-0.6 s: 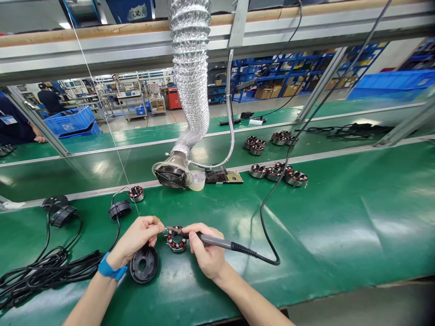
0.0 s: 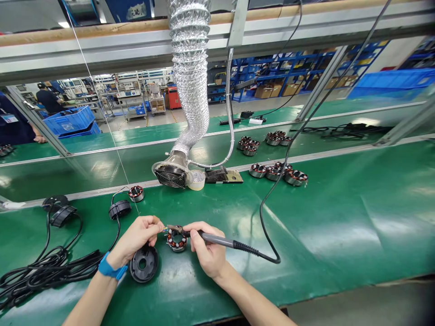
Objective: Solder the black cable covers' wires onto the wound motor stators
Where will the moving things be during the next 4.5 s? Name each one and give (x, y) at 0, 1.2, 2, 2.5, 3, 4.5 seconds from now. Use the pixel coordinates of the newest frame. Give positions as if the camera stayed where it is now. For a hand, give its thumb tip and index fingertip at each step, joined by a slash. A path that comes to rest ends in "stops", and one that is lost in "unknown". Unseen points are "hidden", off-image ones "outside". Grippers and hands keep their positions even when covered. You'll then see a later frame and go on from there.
grey soldering iron: (213, 239) (362, 208) (370, 172) (366, 164) stops
bunch of copper-wound stators: (248, 145) (248, 145) (243, 143) (224, 148) hidden (267, 201)
bunch of copper-wound stators: (277, 139) (277, 139) (277, 139) (277, 139) (277, 139) (247, 141)
left hand: (167, 226)/(163, 232) (170, 224)/(165, 230) (244, 147)/(241, 142) (223, 150)/(229, 145) unknown
right hand: (192, 228)/(184, 233) (336, 185)/(327, 177) (370, 166)/(370, 157) (367, 160)/(367, 150) stops

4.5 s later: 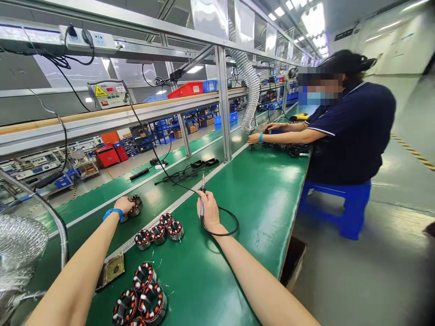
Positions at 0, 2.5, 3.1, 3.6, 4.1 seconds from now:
bunch of copper-wound stators: (133, 206) (102, 226) hidden hidden (100, 230)
left hand: (137, 202)/(134, 203) (109, 220)/(107, 216) unknown

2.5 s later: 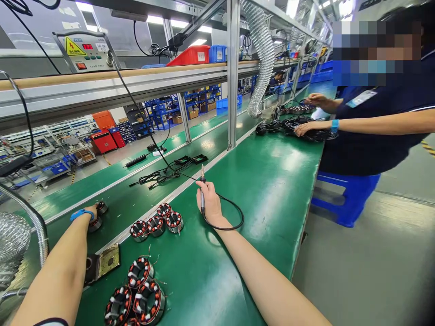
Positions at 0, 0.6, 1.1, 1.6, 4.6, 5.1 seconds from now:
grey soldering iron: (203, 195) (202, 194) (200, 193) (200, 195) (174, 271) (172, 291)
bunch of copper-wound stators: (97, 216) hidden hidden (95, 220) (140, 285) (140, 285)
right hand: (200, 190)/(197, 182) (200, 191)/(196, 182) (199, 191)/(194, 183) (198, 193)/(193, 183) (169, 261)/(162, 250) (161, 279)/(160, 260)

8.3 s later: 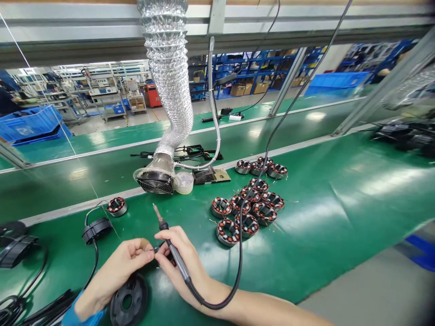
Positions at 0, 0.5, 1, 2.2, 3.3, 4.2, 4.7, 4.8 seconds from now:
grey soldering iron: (177, 256) (166, 254) (168, 251) (177, 256) (216, 266) (218, 255) (216, 260) (215, 262)
thin solder wire: (76, 158) (83, 159) hidden (77, 165) (81, 166) stops
copper-wound motor stator: (165, 253) (154, 249) (158, 254) (166, 257) stops
left hand: (159, 249)/(151, 259) (161, 261)/(156, 265) unknown
right hand: (161, 256)/(155, 239) (148, 257)/(138, 237) (151, 251)/(143, 235) (162, 257)/(154, 241) (186, 251)/(178, 264) (187, 244)/(180, 255) (185, 246)/(176, 253) (183, 246)/(175, 251)

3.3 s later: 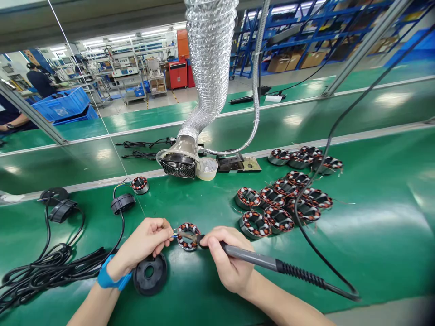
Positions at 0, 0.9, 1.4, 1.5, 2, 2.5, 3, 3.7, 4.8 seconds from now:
grey soldering iron: (248, 256) (250, 246) (246, 250) (245, 252) (199, 245) (195, 246) (197, 251) (196, 252) (205, 246)
thin solder wire: (111, 139) (113, 140) (111, 140) (111, 140) (115, 139) (114, 138) (114, 141) (110, 135) (117, 148)
copper-wound motor stator: (188, 236) (188, 236) (188, 236) (188, 236) (185, 239) (179, 237) (177, 239) (178, 238) (187, 234)
left hand: (177, 228)/(171, 240) (176, 228)/(170, 241) (176, 228)/(170, 239) (177, 228)/(171, 240) (178, 227)/(171, 239) (180, 236)/(175, 240) (179, 240)/(173, 245) (181, 237)/(173, 244) (183, 235)/(174, 244)
right hand: (212, 235)/(204, 246) (214, 229)/(204, 238) (210, 231)/(201, 236) (208, 230)/(199, 233) (185, 232)/(173, 218) (183, 234)/(168, 224) (185, 239)/(172, 229) (185, 242)/(171, 230) (190, 237)/(185, 222)

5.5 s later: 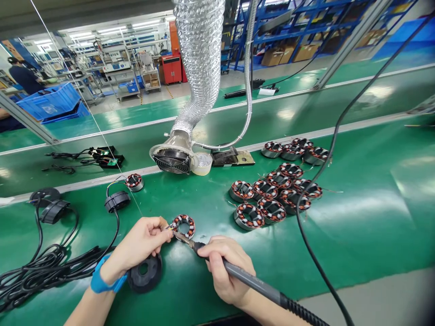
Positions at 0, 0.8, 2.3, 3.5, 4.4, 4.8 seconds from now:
grey soldering iron: (243, 277) (245, 269) (246, 268) (193, 240) stops
thin solder wire: (107, 145) (109, 146) (107, 148) (102, 141) (101, 134) (103, 133)
right hand: (213, 251)/(201, 256) (214, 243)/(202, 250) (214, 243)/(203, 249) (181, 236)/(173, 215) (183, 241)/(175, 218) (182, 242)/(174, 219)

